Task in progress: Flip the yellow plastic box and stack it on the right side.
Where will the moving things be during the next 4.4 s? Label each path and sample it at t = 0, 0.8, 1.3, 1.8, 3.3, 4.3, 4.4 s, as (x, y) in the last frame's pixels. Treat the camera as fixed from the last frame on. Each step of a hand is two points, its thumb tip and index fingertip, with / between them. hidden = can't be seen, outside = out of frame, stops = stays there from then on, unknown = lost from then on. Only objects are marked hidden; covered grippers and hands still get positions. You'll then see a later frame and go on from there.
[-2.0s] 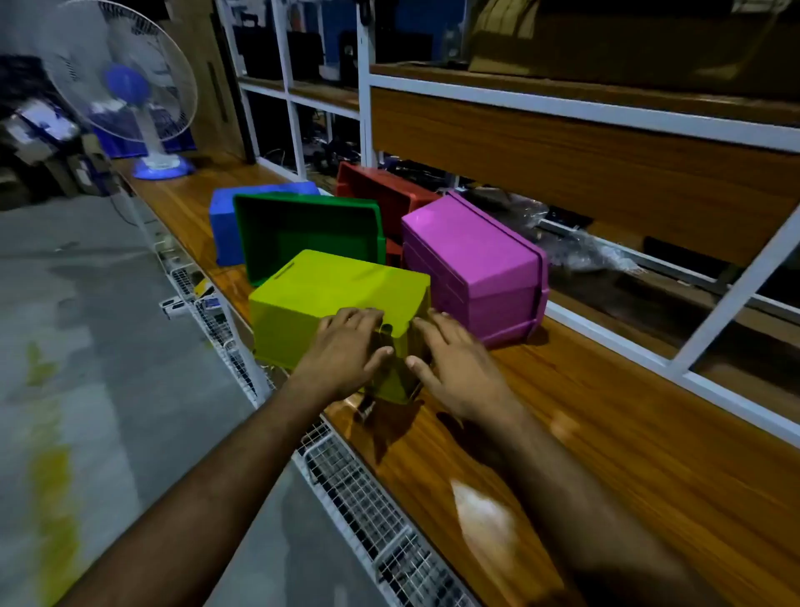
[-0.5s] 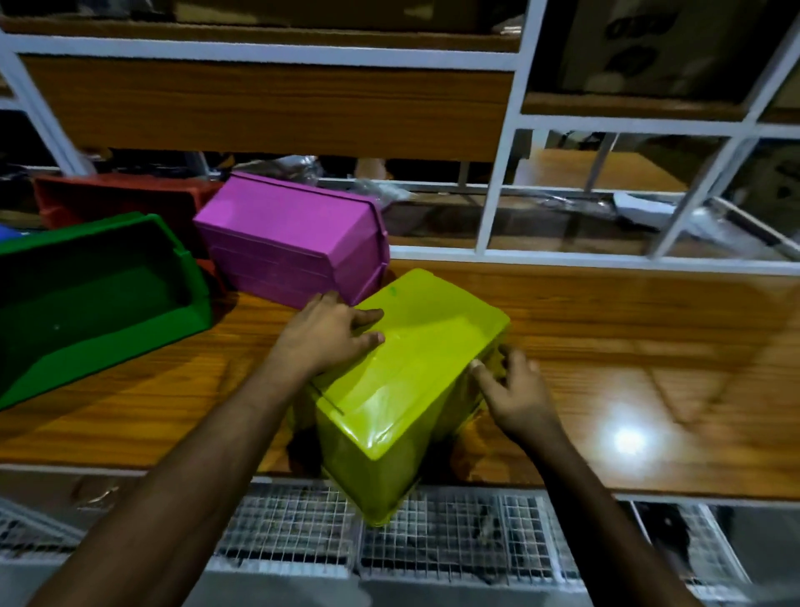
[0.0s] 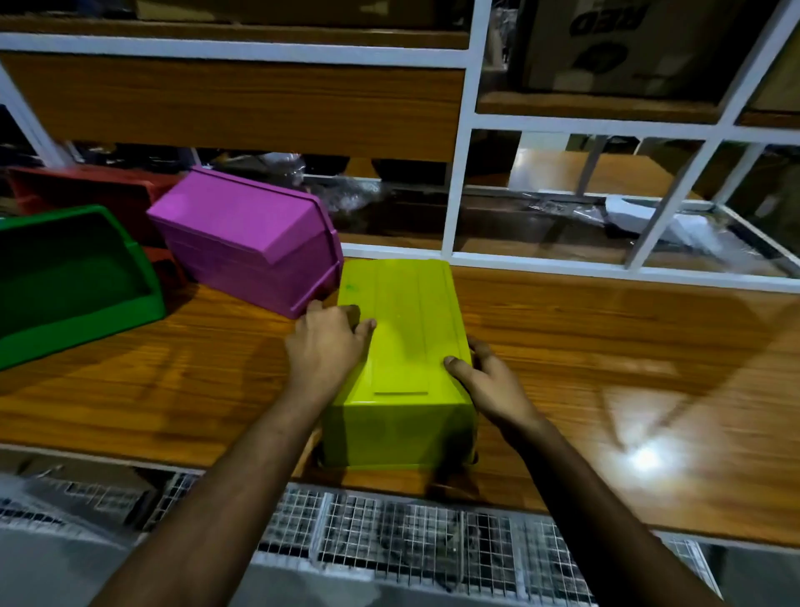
yellow plastic box: (399, 360) (388, 333) (389, 347) (399, 357) (390, 351) outside outside
left hand: (375, 321)/(356, 314) (375, 280)/(376, 294) (374, 311)/(367, 265) (334, 349)/(338, 346) (330, 308)/(324, 305) (723, 427)/(758, 411) outside
right hand: (445, 358)/(449, 338) (413, 304)/(450, 281) (408, 309)/(441, 286) (459, 342)/(489, 331) (470, 344)/(482, 316) outside outside

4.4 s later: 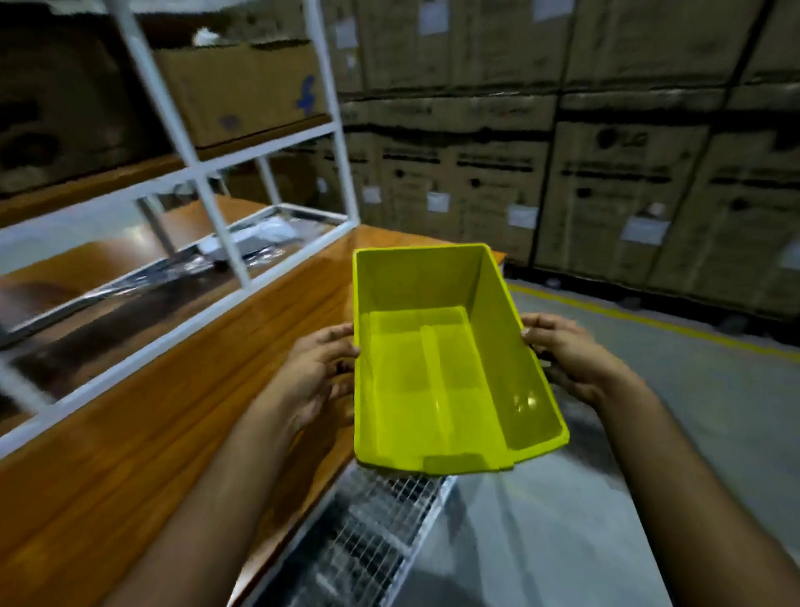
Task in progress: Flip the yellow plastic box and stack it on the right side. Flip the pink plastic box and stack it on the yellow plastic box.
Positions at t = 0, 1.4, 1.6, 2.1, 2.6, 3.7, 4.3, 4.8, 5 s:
yellow plastic box: (444, 360) (434, 252) (427, 249) (431, 247) (438, 246) (438, 245) (427, 241) stops
left hand: (360, 351)/(367, 327) (410, 243)/(408, 230) (410, 240)/(401, 234) (419, 238)/(412, 231) (426, 235)/(417, 229) (429, 235)/(417, 233) (415, 234)/(399, 236) (351, 338)/(312, 330) (268, 448)/(208, 442)
right hand: (519, 334)/(506, 327) (465, 209)/(460, 213) (453, 203)/(447, 209) (459, 197)/(453, 204) (465, 196)/(458, 201) (465, 194)/(461, 203) (458, 179)/(449, 184) (381, 278)/(354, 269) (320, 343)/(286, 328)

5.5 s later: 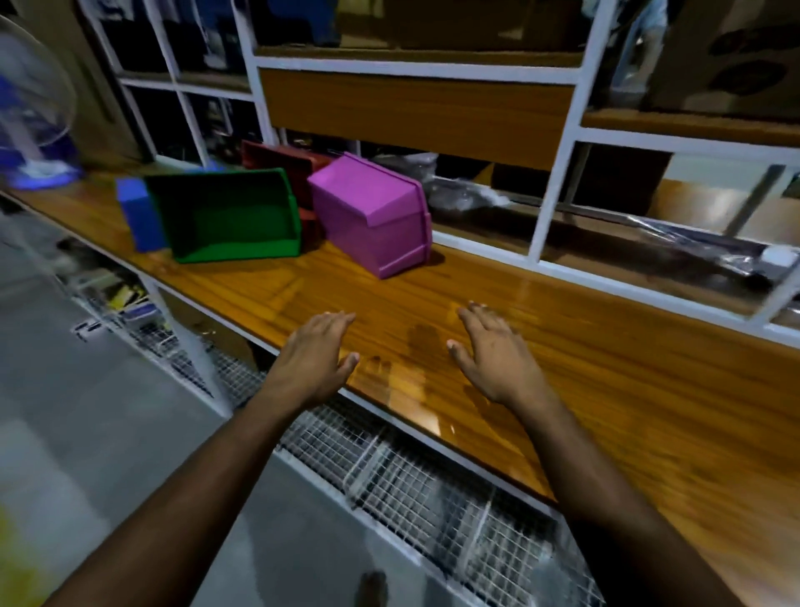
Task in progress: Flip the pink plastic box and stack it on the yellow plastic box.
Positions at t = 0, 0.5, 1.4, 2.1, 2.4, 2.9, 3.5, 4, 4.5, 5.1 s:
pink plastic box: (372, 214) (372, 214) (355, 224) (347, 250) (360, 267) (348, 262) (417, 384) outside hidden outside
left hand: (359, 350)/(350, 307) (297, 262)/(300, 236) (322, 192)/(331, 183) (311, 234)/(303, 233) (311, 237)/(312, 239) (310, 222)/(317, 219) (390, 304)/(411, 301) outside unknown
right hand: (450, 338)/(462, 304) (370, 240)/(387, 221) (340, 211)/(368, 202) (266, 238)/(304, 241) (391, 256)/(410, 260) (380, 264)/(377, 260) (442, 463)/(459, 440) unknown

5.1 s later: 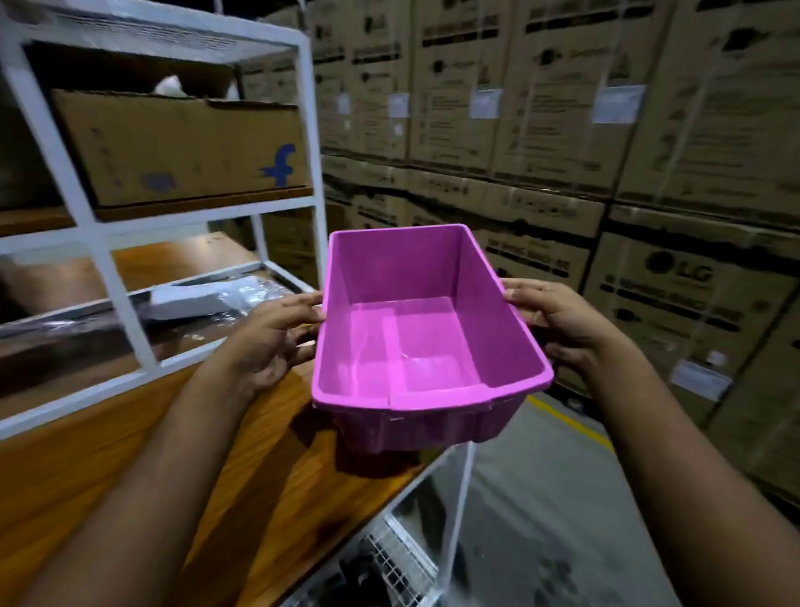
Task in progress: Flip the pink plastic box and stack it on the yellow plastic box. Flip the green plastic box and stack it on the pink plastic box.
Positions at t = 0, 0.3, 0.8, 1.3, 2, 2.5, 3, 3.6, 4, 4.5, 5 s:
pink plastic box: (415, 335) (408, 313) (402, 323) (390, 351) (386, 362) (388, 363) (391, 360) (408, 349) (408, 349) hidden hidden
left hand: (328, 320)/(342, 296) (349, 299)/(350, 280) (382, 311)/(377, 291) (378, 356)/(380, 341) (377, 369)/(373, 356) (379, 366)/(373, 355) (381, 367)/(382, 361) (337, 399)/(298, 361) outside unknown
right hand: (503, 302)/(487, 289) (493, 258)/(470, 254) (479, 265)/(463, 265) (466, 308)/(452, 306) (460, 318)/(441, 322) (462, 317)/(443, 316) (464, 308)/(450, 304) (387, 355)/(369, 319) (118, 535)/(107, 455) unknown

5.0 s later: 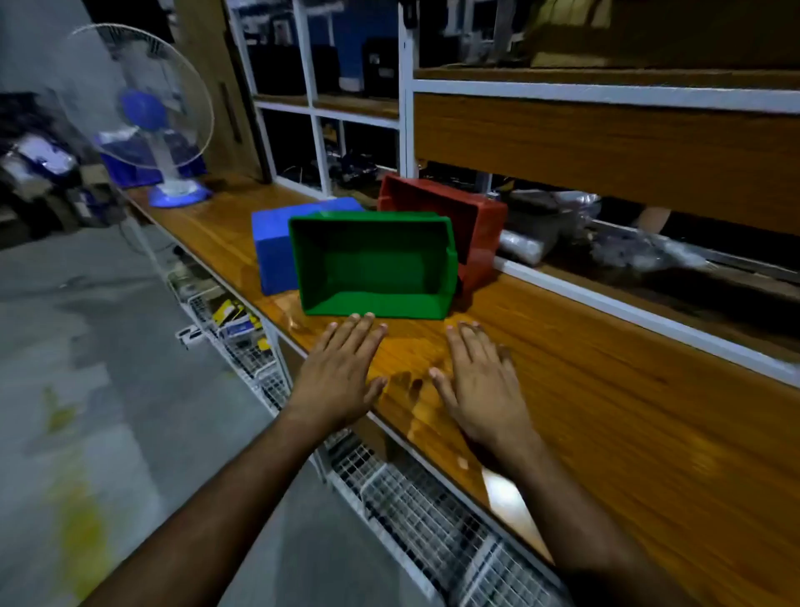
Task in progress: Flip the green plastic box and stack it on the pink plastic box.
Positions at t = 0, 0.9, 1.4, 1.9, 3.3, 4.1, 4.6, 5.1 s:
green plastic box: (375, 265) (393, 281) (428, 312) (451, 347) (446, 340) (515, 440) hidden hidden
left hand: (389, 377)/(382, 320) (341, 229)/(348, 221) (365, 235)/(371, 230) (382, 271)/(383, 265) (379, 284)/(384, 280) (446, 336)/(480, 329) outside unknown
right hand: (433, 366)/(453, 324) (366, 311)/(393, 319) (433, 317)/(478, 299) (476, 322)/(502, 304) (472, 330)/(482, 337) (571, 520)/(564, 489) unknown

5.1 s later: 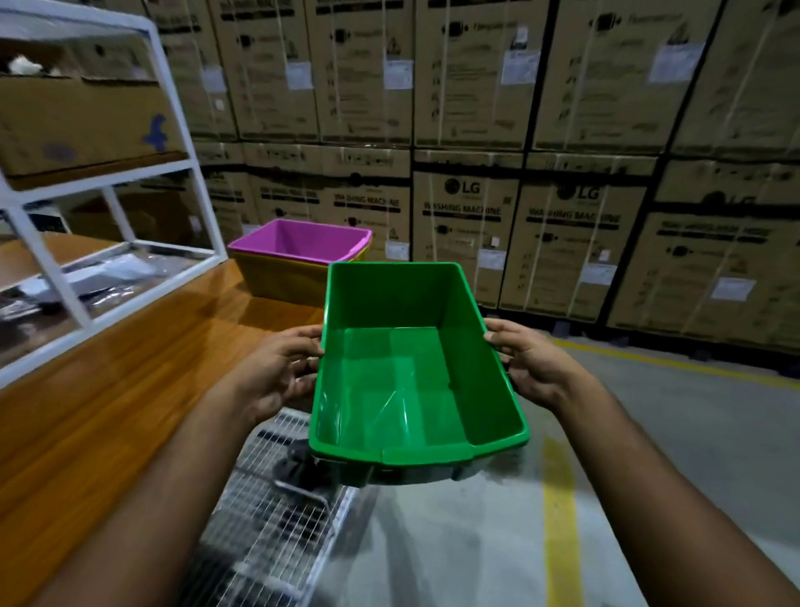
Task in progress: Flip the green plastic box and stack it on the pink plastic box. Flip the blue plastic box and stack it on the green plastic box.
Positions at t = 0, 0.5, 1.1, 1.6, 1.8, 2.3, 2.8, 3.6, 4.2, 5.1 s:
green plastic box: (409, 369) (382, 224) (340, 192) (338, 193) (336, 194) (330, 216) (329, 228) (334, 218) hidden hidden
left hand: (324, 354)/(338, 332) (324, 215)/(330, 203) (291, 195)/(288, 185) (288, 198)/(283, 193) (286, 202)/(283, 194) (294, 234)/(294, 224) (292, 250)/(288, 245) (251, 286)/(225, 283) outside unknown
right hand: (483, 340)/(470, 323) (428, 206)/(417, 198) (349, 173)/(335, 174) (334, 176)/(322, 179) (329, 177)/(319, 179) (327, 211)/(320, 214) (330, 221)/(325, 224) (283, 245)/(264, 234) outside unknown

